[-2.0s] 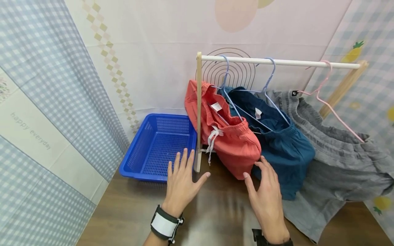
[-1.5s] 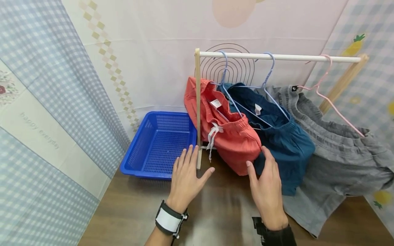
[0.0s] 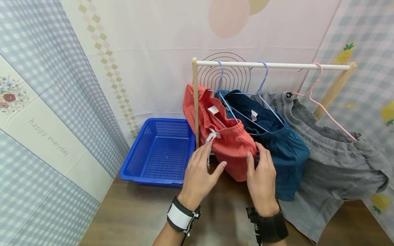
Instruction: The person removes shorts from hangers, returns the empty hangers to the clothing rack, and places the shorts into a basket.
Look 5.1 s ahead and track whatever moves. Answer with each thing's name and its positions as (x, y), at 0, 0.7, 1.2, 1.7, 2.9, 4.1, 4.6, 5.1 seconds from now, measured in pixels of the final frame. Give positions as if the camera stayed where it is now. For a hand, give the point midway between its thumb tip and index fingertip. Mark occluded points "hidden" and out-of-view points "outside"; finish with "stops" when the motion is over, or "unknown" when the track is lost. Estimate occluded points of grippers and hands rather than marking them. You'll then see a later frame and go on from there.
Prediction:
coral red shorts: (220, 136) (220, 136) (220, 136) (223, 133) (218, 127) (221, 126) (226, 131) (229, 134)
light blue wire hanger: (221, 102) (221, 102) (221, 102) (221, 102) (220, 103) (230, 102) (237, 105) (243, 108)
left hand: (220, 152) (228, 144) (229, 137) (231, 131) (235, 127) (244, 128) (252, 135) (254, 139)
right hand: (252, 147) (251, 147) (248, 147) (246, 147) (238, 138) (246, 139) (253, 145) (258, 151)

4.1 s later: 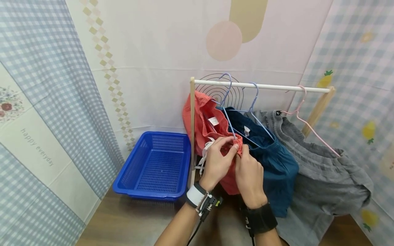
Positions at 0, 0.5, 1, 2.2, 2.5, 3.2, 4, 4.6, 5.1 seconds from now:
coral red shorts: (215, 138) (220, 143) (223, 146) (237, 171) (241, 182) (241, 190) (242, 202) (235, 207) (229, 216)
light blue wire hanger: (225, 115) (231, 119) (236, 121) (247, 143) (250, 152) (249, 163) (244, 175) (233, 183) (235, 193)
left hand: (238, 141) (244, 147) (246, 151) (216, 144) (218, 142) (204, 141) (204, 168) (199, 182) (199, 191)
right hand: (239, 152) (245, 157) (251, 163) (270, 188) (278, 198) (282, 203) (288, 203) (279, 201) (253, 194)

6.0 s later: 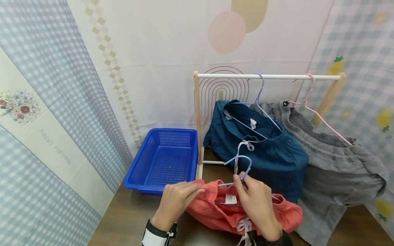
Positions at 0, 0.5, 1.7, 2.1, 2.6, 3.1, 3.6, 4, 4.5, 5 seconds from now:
coral red shorts: (237, 212) (235, 210) (226, 205) (226, 204) (227, 203) (227, 204) (229, 209) (229, 213) (231, 218) (231, 218)
light blue wire hanger: (239, 190) (241, 189) (237, 186) (235, 187) (233, 185) (234, 185) (236, 178) (230, 179) (224, 171) (221, 165)
left hand: (205, 189) (199, 191) (179, 177) (177, 173) (181, 171) (185, 174) (194, 182) (197, 181) (203, 184) (208, 182)
right hand: (237, 180) (238, 180) (244, 186) (243, 184) (244, 185) (246, 184) (251, 180) (244, 179) (240, 174) (238, 169)

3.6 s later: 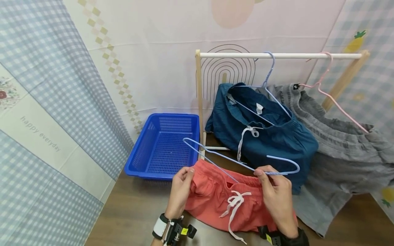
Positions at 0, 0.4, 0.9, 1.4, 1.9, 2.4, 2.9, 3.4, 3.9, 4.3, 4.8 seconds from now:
light blue wire hanger: (240, 168) (234, 169) (228, 160) (225, 155) (221, 148) (215, 144) (218, 136) (236, 133) (243, 123) (237, 107) (235, 103)
left hand: (197, 171) (200, 170) (205, 173) (211, 171) (221, 172) (217, 167) (221, 156) (237, 155) (240, 146) (239, 133) (237, 124)
right hand: (256, 170) (250, 169) (245, 164) (243, 159) (239, 157) (230, 160) (234, 169) (246, 181) (252, 173) (260, 155) (262, 137)

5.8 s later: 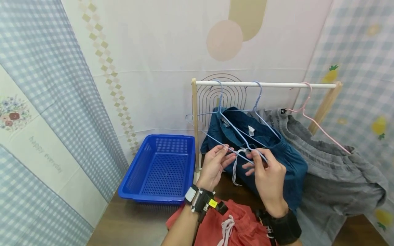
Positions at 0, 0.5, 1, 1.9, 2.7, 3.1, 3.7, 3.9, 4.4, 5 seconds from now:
coral red shorts: (230, 226) (230, 226) (230, 226) (230, 226) (231, 226) (232, 228) (225, 223) (222, 221) (219, 219) (216, 221)
left hand: (229, 147) (230, 157) (223, 179) (218, 192) (213, 201) (214, 203) (216, 203) (214, 202) (212, 205) (219, 211)
right hand: (252, 152) (262, 155) (259, 158) (263, 175) (260, 213) (257, 224) (243, 218) (237, 216) (232, 213) (223, 211)

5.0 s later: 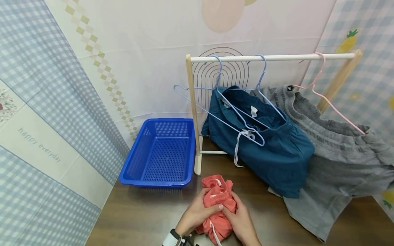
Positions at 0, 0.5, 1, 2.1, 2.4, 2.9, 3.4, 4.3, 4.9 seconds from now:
coral red shorts: (217, 206) (218, 206) (212, 198) (169, 153) (167, 147) (168, 149) (170, 150) (169, 160) (166, 161)
left hand: (220, 196) (221, 194) (214, 189) (169, 145) (166, 140) (167, 144) (168, 147) (169, 159) (174, 154)
right hand: (225, 195) (224, 196) (222, 194) (226, 194) (218, 192) (192, 173) (190, 174) (190, 174) (193, 175)

